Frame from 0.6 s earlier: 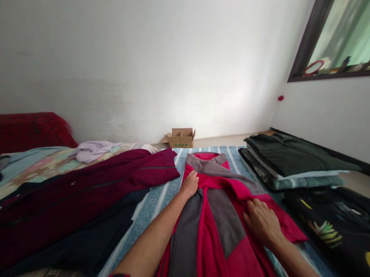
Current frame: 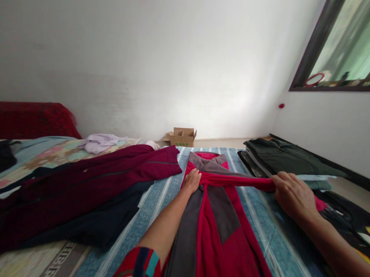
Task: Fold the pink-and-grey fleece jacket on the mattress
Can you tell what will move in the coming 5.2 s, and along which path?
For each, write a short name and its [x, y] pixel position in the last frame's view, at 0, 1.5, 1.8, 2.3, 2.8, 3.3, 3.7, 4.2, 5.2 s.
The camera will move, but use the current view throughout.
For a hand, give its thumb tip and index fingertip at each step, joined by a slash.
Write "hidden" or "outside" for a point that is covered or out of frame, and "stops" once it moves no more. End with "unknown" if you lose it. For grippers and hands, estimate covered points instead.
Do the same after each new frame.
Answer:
right hand: [276, 187]/[270, 189] [207, 190]/[205, 188] [208, 191]/[207, 195] [211, 186]/[208, 187] [210, 182]/[208, 185] [210, 183]/[209, 184] [211, 183]/[207, 183] [211, 181]/[208, 182] [208, 189]/[208, 192]

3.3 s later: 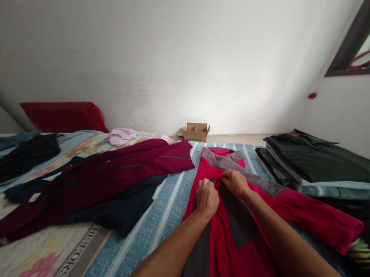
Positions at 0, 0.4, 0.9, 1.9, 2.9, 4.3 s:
right hand: [224, 179]/[222, 180] [224, 179]/[221, 180] [225, 178]/[222, 179] [222, 185]/[222, 189] [228, 179]/[224, 177] [222, 189]/[222, 189]

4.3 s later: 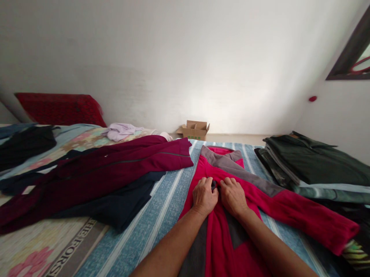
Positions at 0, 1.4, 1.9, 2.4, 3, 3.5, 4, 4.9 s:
left hand: [214, 188]/[213, 184] [214, 192]/[219, 189] [215, 191]/[221, 189] [214, 191]/[221, 189] [215, 191]/[221, 189] [216, 191]/[221, 190] [218, 190]/[220, 191] [211, 187]/[216, 185]
right hand: [220, 187]/[220, 188] [229, 181]/[226, 179] [229, 180]/[226, 177] [228, 181]/[226, 180] [228, 181]/[226, 180] [225, 183]/[225, 184] stops

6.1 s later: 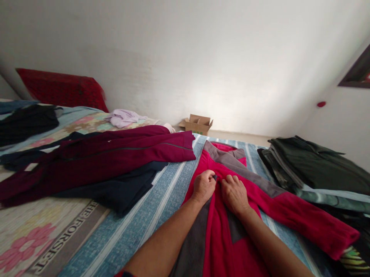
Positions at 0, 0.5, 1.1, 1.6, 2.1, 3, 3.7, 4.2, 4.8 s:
left hand: [211, 179]/[216, 176] [215, 185]/[218, 179] [216, 185]/[220, 185] [214, 183]/[218, 178] [213, 182]/[219, 174] [215, 182]/[220, 182] [215, 180]/[222, 179] [216, 181]/[220, 184] [221, 180]/[222, 175]
right hand: [222, 184]/[222, 187] [229, 174]/[226, 175] [226, 178]/[224, 179] [224, 181]/[221, 182] [309, 204]/[324, 214] [314, 211]/[323, 218] [293, 185]/[291, 186] [345, 138]/[347, 135] [306, 123]/[311, 125]

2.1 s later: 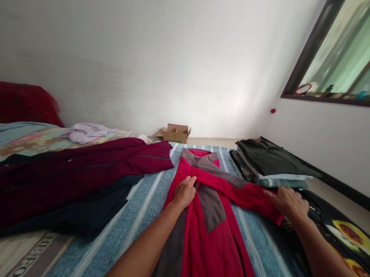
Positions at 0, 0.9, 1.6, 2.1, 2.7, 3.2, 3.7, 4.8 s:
pink-and-grey fleece jacket: [201, 209] [201, 211] [200, 209] [201, 211] [200, 211] [190, 214] [194, 207] [195, 202]
left hand: [192, 188]/[196, 180] [193, 187]/[198, 187] [193, 186]/[199, 184] [194, 186]/[198, 189] [198, 184]/[199, 180] unknown
right hand: [265, 191]/[276, 196] [270, 196]/[276, 200] [252, 178]/[251, 179] [272, 139]/[273, 136] [242, 132]/[245, 132] [175, 175]/[173, 178] [163, 251]/[158, 261] [210, 199]/[203, 177]

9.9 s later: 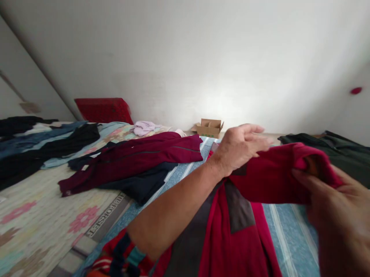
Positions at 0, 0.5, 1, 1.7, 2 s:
pink-and-grey fleece jacket: [225, 208] [227, 202] [229, 201] stops
left hand: [271, 143]/[266, 134] [226, 180]/[229, 174] [220, 167]/[221, 166] [220, 175]/[224, 171] [219, 175]/[225, 171]
right hand: [292, 169]/[299, 159] [327, 164]/[343, 160] [327, 162]/[355, 159] [328, 160]/[356, 163] [323, 162]/[340, 154]

